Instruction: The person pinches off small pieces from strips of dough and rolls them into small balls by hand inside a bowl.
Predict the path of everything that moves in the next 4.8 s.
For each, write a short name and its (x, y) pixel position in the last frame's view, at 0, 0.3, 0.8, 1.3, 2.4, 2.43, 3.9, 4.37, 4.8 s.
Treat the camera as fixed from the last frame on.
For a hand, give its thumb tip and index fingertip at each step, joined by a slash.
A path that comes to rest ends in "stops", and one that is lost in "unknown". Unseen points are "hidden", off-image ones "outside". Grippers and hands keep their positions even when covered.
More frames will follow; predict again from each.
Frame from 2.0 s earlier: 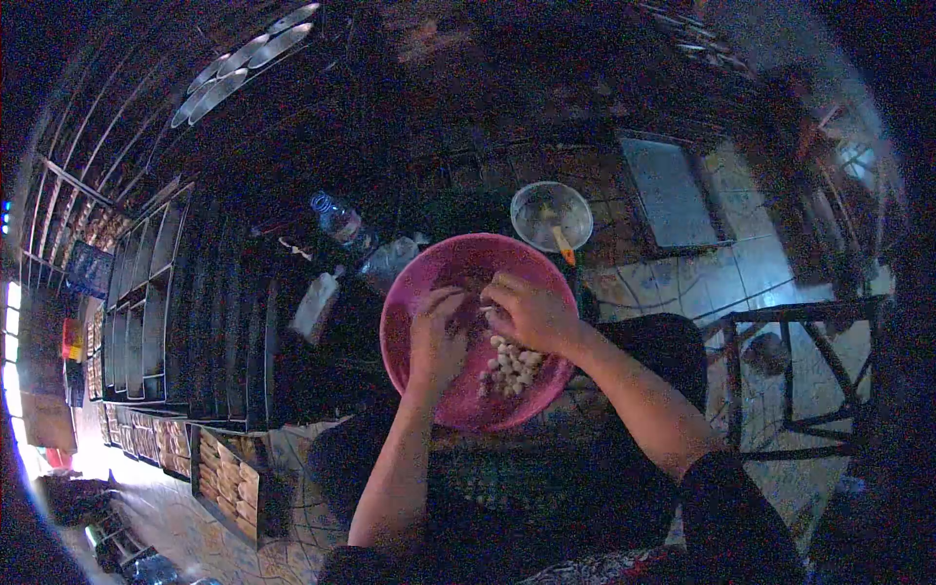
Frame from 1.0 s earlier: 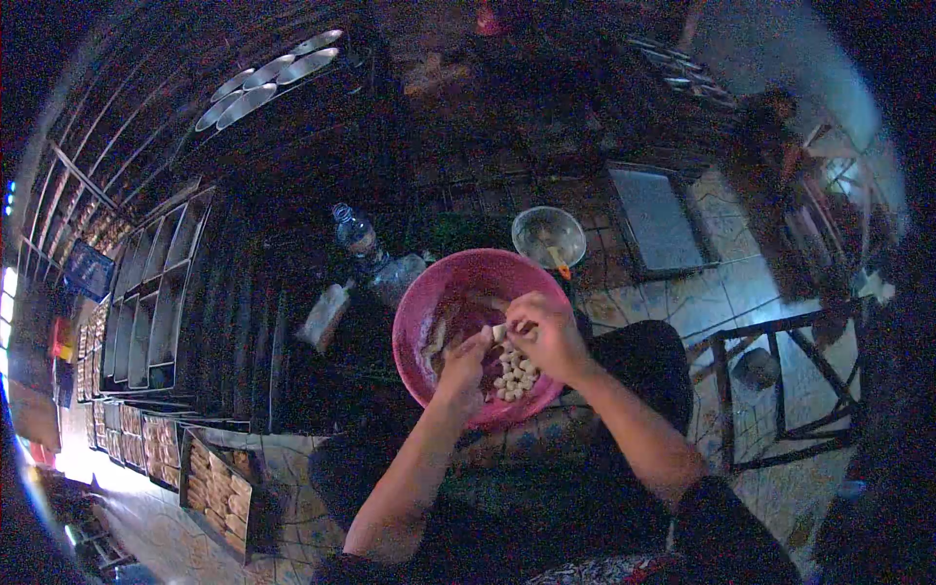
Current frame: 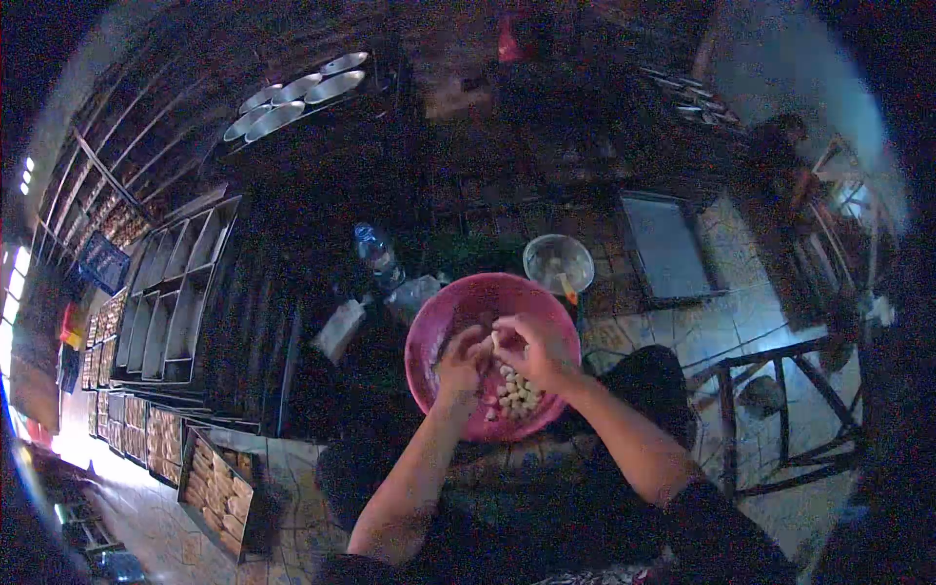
small pale dough strip: (491, 341) (505, 353) (491, 360) (500, 354) (499, 355) (497, 356) (499, 355) (494, 356) (504, 371)
left hand: (481, 334)/(487, 328) (501, 352)/(503, 349) (481, 357)/(491, 352) (493, 353)/(494, 350) (493, 358)/(491, 351) (492, 358)/(490, 353) (495, 362)/(492, 351) (492, 356)/(489, 348) (499, 366)/(506, 370)
right hand: (500, 346)/(499, 321) (518, 350)/(518, 331) (500, 358)/(500, 350) (511, 350)/(510, 336) (503, 351)/(505, 332) (503, 353)/(505, 332) (506, 353)/(511, 345) (506, 355)/(508, 343) (506, 373)/(501, 355)

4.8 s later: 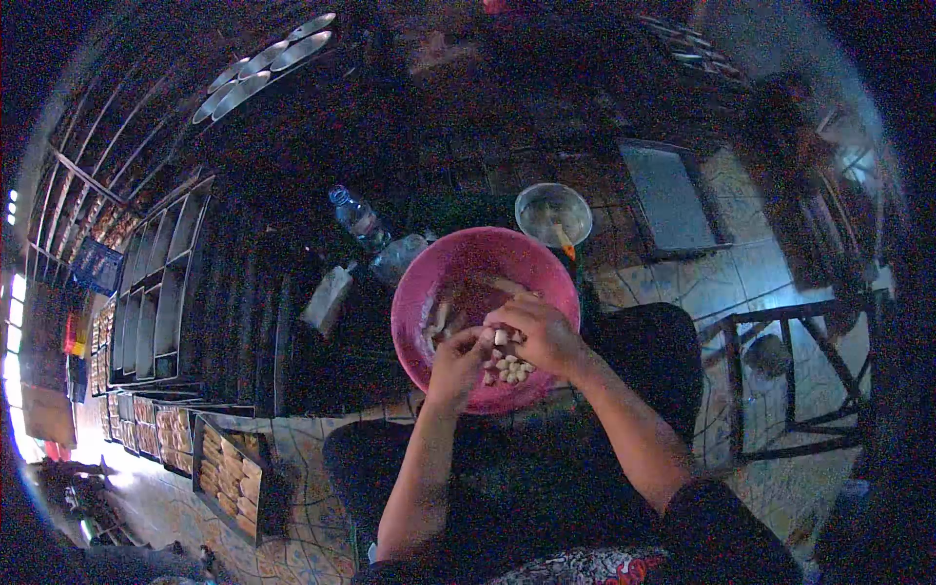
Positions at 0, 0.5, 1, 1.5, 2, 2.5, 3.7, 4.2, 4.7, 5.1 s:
small pale dough strip: (494, 336) (487, 333) (443, 318) (447, 308) (463, 317) (476, 323) (477, 332) (461, 317) (474, 315) (497, 304)
left hand: (490, 330)/(498, 334) (482, 323)/(485, 321) (451, 342)/(459, 305) (452, 321)/(456, 297) (462, 308)/(460, 289) (476, 322)/(475, 320) (482, 336)/(475, 321) (463, 326)/(462, 314) (478, 312)/(475, 312) (484, 318)/(478, 298)
right hand: (496, 338)/(490, 320) (495, 341)/(499, 326) (521, 309)/(523, 302) (501, 338)/(490, 318) (507, 331)/(502, 320) (491, 324)/(484, 300) (496, 341)/(496, 322) (502, 315)/(498, 300) (541, 257)/(530, 257) (503, 306)/(504, 288)

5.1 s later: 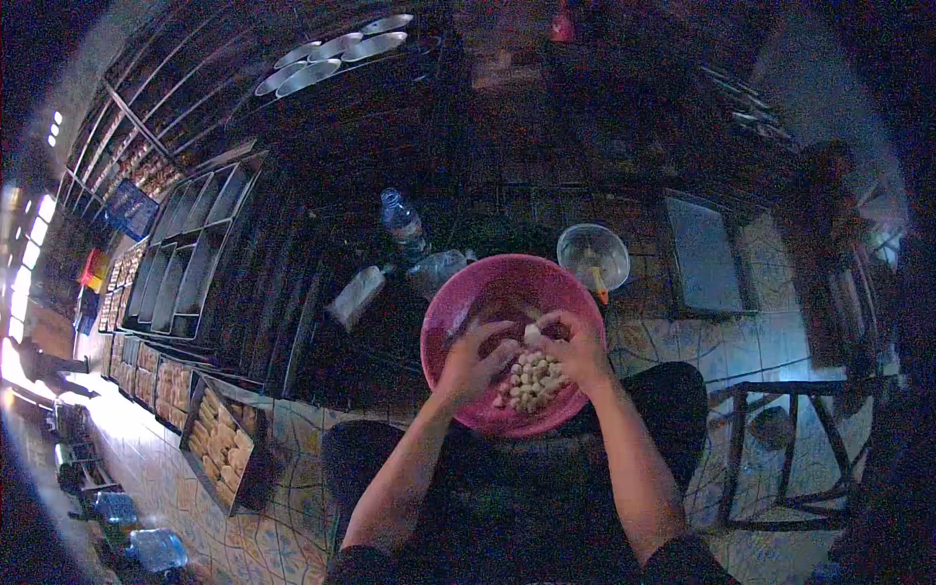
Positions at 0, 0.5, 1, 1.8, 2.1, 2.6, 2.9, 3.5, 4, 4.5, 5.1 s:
small pale dough strip: (526, 335) (505, 357) (479, 349) (512, 342) (516, 335) (523, 343) (506, 350) (523, 352) (509, 356) (522, 356) (517, 348)
left hand: (512, 347)/(510, 326) (500, 350)/(500, 348) (470, 342)/(474, 328) (510, 344)/(504, 332) (507, 338)/(507, 331) (519, 334)/(508, 313) (501, 339)/(493, 330) (521, 354)/(517, 331) (503, 340)/(502, 340) (520, 350)/(510, 338) (515, 346)/(512, 335)
right hand: (532, 338)/(536, 321) (543, 317)/(551, 309) (549, 323)/(552, 321) (523, 348)/(521, 335) (525, 344)/(528, 330) (537, 340)/(542, 328) (529, 357)/(526, 337) (528, 360)/(536, 342) (519, 369)/(522, 348) (529, 360)/(533, 343) (527, 348)/(528, 332)

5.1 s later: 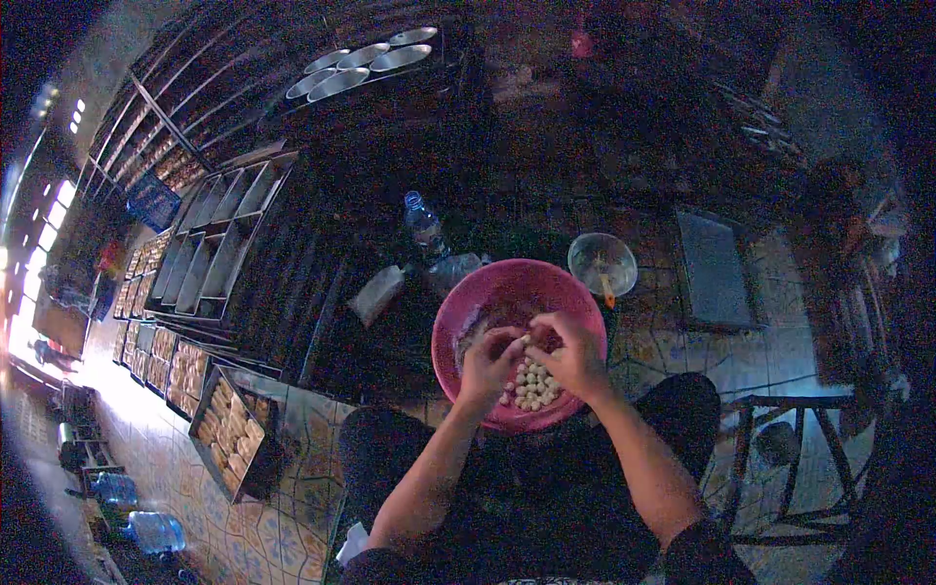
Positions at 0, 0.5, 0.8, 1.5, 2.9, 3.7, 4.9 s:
small pale dough strip: (524, 341) (523, 348) (523, 346) (486, 327) (485, 349) (511, 347) (523, 342)
left hand: (522, 339)/(520, 330) (523, 342)/(519, 338) (521, 345)/(513, 331) (494, 347)/(492, 326) (487, 327)/(497, 324) (519, 340)/(516, 339) (517, 342)/(508, 321)
right hand: (533, 340)/(535, 326) (527, 363)/(536, 350) (529, 354)/(532, 336) (553, 322)/(560, 315) (547, 335)/(527, 305) (526, 345)/(524, 334) (534, 339)/(534, 328)

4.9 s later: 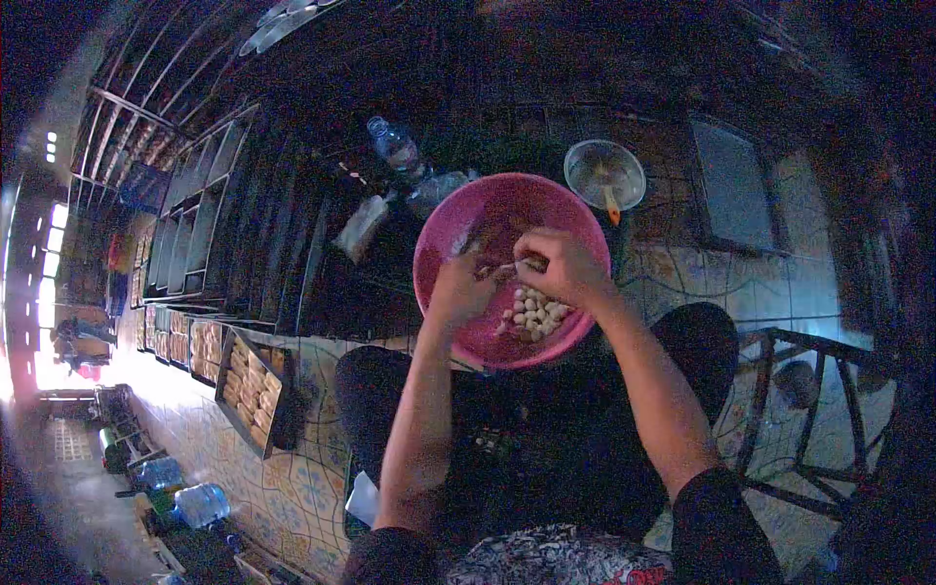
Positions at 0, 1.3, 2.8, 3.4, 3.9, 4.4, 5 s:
small pale dough strip: (507, 269) (508, 273) (498, 273) (493, 275) (506, 280) (502, 284) (479, 279)
left hand: (502, 269)/(492, 245) (501, 273)/(509, 267) (492, 275)/(488, 267) (488, 274)/(488, 266) (500, 275)/(493, 259) (493, 278)/(485, 266) (477, 269)/(489, 281)
right hand: (516, 266)/(517, 253) (518, 275)/(519, 257) (526, 262)/(526, 229) (502, 281)/(500, 271) (504, 287)/(509, 257) (501, 289)/(508, 249) (489, 308)/(491, 284)

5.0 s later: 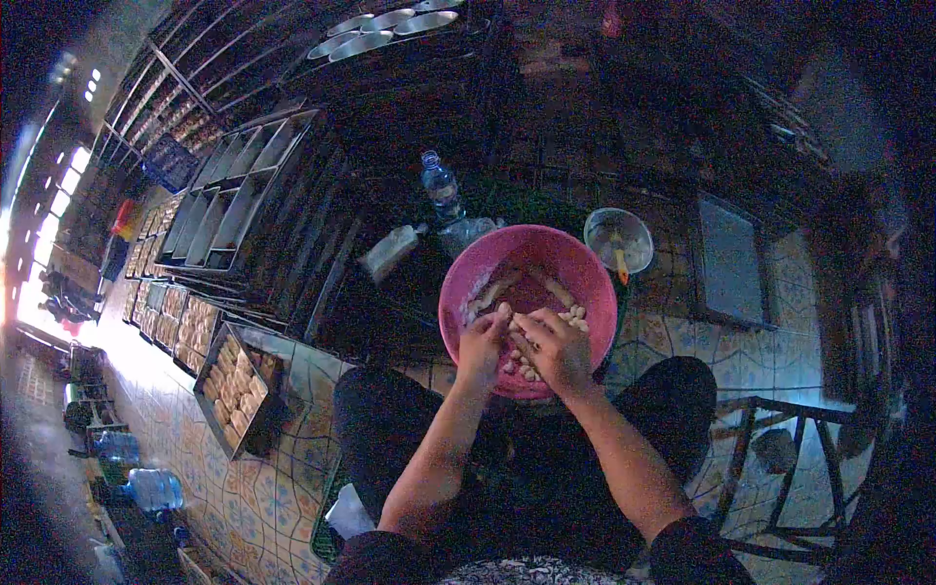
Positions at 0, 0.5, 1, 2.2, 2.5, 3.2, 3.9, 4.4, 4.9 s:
small pale dough strip: (507, 312) (520, 315) (515, 314) (539, 327) (531, 317) (489, 314) (487, 303) (513, 308) (521, 331)
left hand: (506, 304)/(513, 317) (515, 310)/(518, 304) (504, 308)/(515, 305) (536, 331)/(533, 315) (524, 324)/(519, 308) (493, 316)/(489, 303) (497, 300)/(501, 297) (507, 311)/(507, 305) (518, 325)/(517, 320)
right hand: (514, 338)/(520, 316) (530, 328)/(535, 312) (516, 327)/(521, 308) (543, 301)/(551, 313) (542, 309)/(539, 300) (557, 290)/(554, 301) (533, 317)/(536, 308) (532, 354)/(527, 337) (528, 337)/(526, 318)

